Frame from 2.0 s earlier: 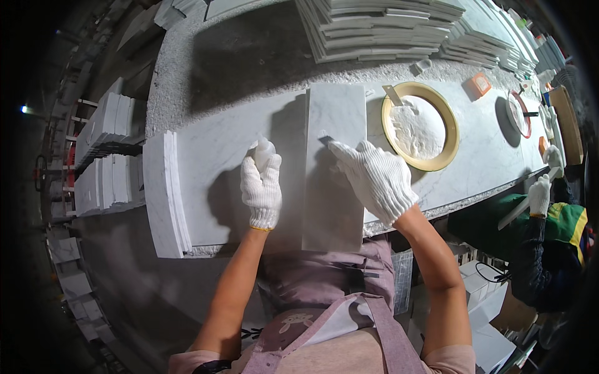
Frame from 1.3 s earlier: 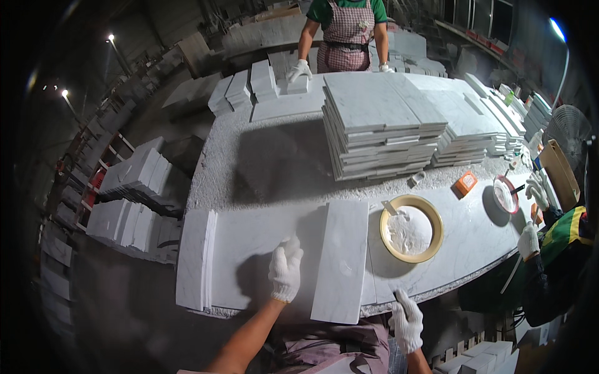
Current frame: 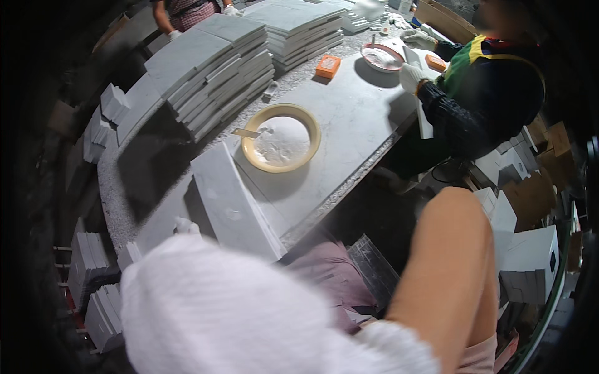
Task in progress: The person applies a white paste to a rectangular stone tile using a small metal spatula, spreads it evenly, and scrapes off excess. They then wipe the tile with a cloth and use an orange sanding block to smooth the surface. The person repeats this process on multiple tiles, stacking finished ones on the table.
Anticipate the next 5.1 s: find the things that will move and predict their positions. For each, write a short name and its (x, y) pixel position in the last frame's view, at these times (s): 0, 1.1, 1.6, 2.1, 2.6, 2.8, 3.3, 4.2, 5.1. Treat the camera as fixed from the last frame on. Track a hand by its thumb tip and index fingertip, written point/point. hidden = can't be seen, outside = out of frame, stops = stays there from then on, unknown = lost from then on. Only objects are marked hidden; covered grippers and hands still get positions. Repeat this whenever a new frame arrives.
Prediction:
small plastic glue bottle: (186, 227) (189, 225) (198, 214) (197, 211) (197, 208) (198, 207) (197, 207) (196, 208) (176, 245)
flat metal scraper blade: hidden (221, 196) (255, 183) (257, 187) (253, 186) (252, 186) (256, 187) (251, 188) (269, 176)
left hand: (191, 228)/(178, 227) (201, 227)/(187, 225) (206, 226)/(189, 209) (198, 225)/(190, 206) (192, 221)/(190, 204) (192, 221)/(190, 203) (192, 221)/(190, 203) (194, 218)/(188, 206) (186, 243)/(174, 243)
right hand: (213, 275)/(193, 262) (238, 203)/(226, 195) (272, 193)/(257, 176) (272, 201)/(259, 184) (268, 201)/(256, 184) (266, 201)/(255, 185) (272, 202)/(259, 186) (273, 202)/(256, 184) (282, 200)/(269, 171)

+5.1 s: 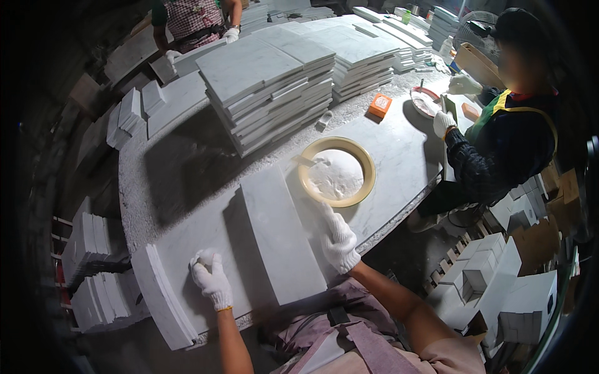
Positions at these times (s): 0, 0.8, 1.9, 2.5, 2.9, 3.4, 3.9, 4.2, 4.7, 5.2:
flat metal scraper blade: (320, 208) (336, 203) (322, 210) (290, 220) (280, 230) (274, 231) (274, 233) (277, 235) (277, 248) (268, 239)
left hand: (214, 257)/(201, 255) (273, 260)/(249, 241) (290, 252)/(267, 229) (309, 266)/(293, 242) (304, 288)/(294, 278) stops
right hand: (328, 232)/(323, 203) (340, 217)/(340, 206) (335, 225)/(329, 212) (311, 226)/(299, 211) (303, 236)/(289, 223) (302, 235)/(283, 222) (306, 238)/(283, 226) (309, 241)/(286, 228) (310, 244)/(285, 236) (298, 238)/(279, 233)

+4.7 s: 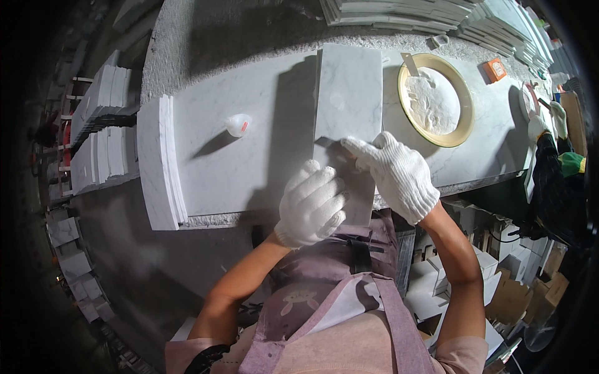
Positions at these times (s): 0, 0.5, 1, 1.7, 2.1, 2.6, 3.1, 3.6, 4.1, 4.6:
flat metal scraper blade: (333, 147) (329, 132) (385, 107) (336, 83) (333, 88) (330, 109) (330, 88) (426, 148) (433, 154) (420, 153)
left hand: (343, 210)/(341, 196) (338, 209)/(338, 197) (356, 182)/(360, 163) (342, 204)/(344, 189) (343, 206)/(345, 190) (345, 205)/(346, 191) (343, 204)/(347, 189) (361, 212)/(370, 173) (359, 205)/(348, 169) (365, 122)/(357, 89)
right hand: (375, 163)/(350, 137) (367, 149)/(347, 130) (402, 134)/(392, 119) (365, 103)/(349, 81) (363, 107)/(346, 82) (364, 123)/(338, 99) (365, 100)/(347, 84) (430, 175)/(423, 157) (427, 174)/(419, 168) (415, 176)/(408, 170)

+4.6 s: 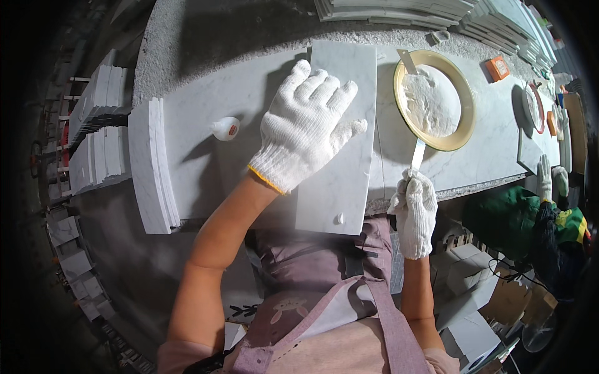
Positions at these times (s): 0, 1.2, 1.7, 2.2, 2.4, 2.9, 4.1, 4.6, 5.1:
flat metal scraper blade: (417, 156) (345, 204) (409, 180) (335, 166) (316, 169) (311, 160) (334, 150) (331, 147) (328, 147)
flat metal scraper blade: (408, 63) (408, 63) (408, 63) (408, 63) (408, 63) (406, 58) (318, 164) (324, 166) (324, 168)
left hand: (358, 125)/(349, 90) (349, 219)/(334, 221) (347, 230)/(355, 199) (355, 207)/(350, 191) (337, 194)/(342, 177) (312, 192)/(316, 194) (324, 184)/(318, 184) (319, 183)/(315, 178) (314, 180)/(312, 177)
right hand: (411, 181)/(405, 174) (354, 226)/(348, 187) (402, 198)/(401, 189) (370, 203)/(359, 168) (362, 206)/(341, 174) (401, 63)/(411, 39) (352, 179)/(344, 152) (344, 191)/(333, 164) (354, 181)/(337, 158)

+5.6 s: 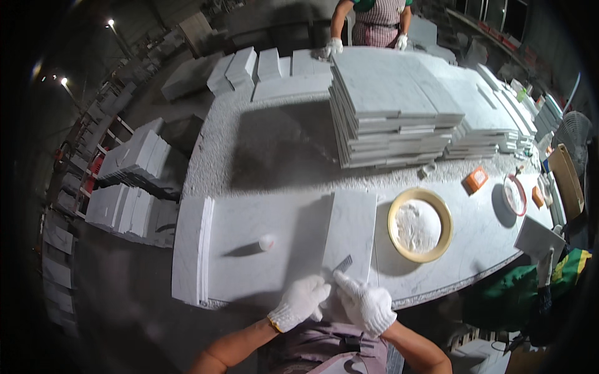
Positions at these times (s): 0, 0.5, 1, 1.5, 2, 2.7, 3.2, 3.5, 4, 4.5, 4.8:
flat metal scraper blade: (342, 266) (337, 272) (342, 268) (342, 265) (338, 271) (335, 269) (339, 272) (350, 274) (349, 275) (344, 263) (357, 254)
flat metal scraper blade: (330, 275) (350, 255) (333, 279) (335, 273) (349, 265) (345, 265) (355, 263) (340, 284) (339, 286) (370, 270) (378, 268)
left hand: (330, 287)/(329, 288) (332, 288)/(331, 289) (332, 288)/(330, 291) (330, 285)/(327, 284) (330, 286)/(329, 287) (330, 286)/(329, 285) (327, 283)/(327, 273) (324, 290)/(328, 278) (329, 289)/(329, 280) (324, 284)/(325, 273) (344, 277)/(347, 269)
right hand: (346, 284)/(342, 266) (352, 276)/(351, 260) (346, 287)/(342, 274) (354, 288)/(345, 274) (358, 285)/(356, 267) (350, 285)/(350, 267) (360, 281)/(360, 261) (353, 294)/(349, 277) (354, 299)/(350, 282) (371, 287)/(383, 264) (382, 283)/(393, 261)

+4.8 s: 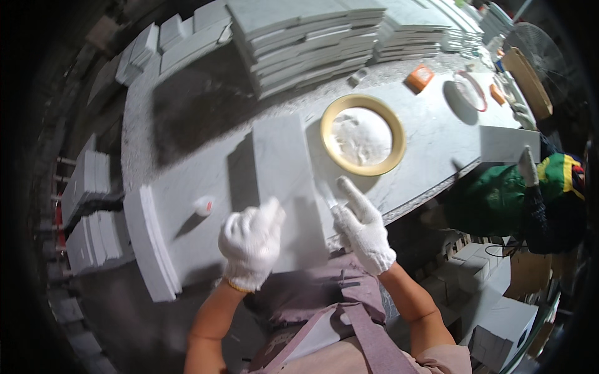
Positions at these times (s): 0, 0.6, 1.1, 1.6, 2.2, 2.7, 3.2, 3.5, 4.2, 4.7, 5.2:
flat metal scraper blade: (295, 186) (317, 157) (332, 137) stops
flat metal scraper blade: (328, 195) (377, 213) (377, 195) (371, 194) (371, 194) (365, 200) (367, 199) (357, 202) (362, 207) (394, 158) (388, 157)
left hand: (287, 217)/(285, 207) (336, 139)/(326, 134) (245, 129)/(229, 136) (308, 193)/(293, 154) (315, 295)/(318, 276) (292, 154)/(280, 130) (302, 252)/(291, 228) (289, 303)/(282, 292) (269, 271)/(267, 261) (258, 262)/(254, 250) (253, 235)/(246, 221)
right hand: (336, 211)/(343, 183) (379, 226)/(388, 208) (380, 211)/(390, 194) (372, 211)/(383, 192) (371, 216)/(382, 193) (363, 221)/(375, 198) (366, 222)/(377, 198) (354, 219)/(367, 196) (355, 226)/(352, 223) (406, 179)/(404, 162) (401, 157)/(399, 150)

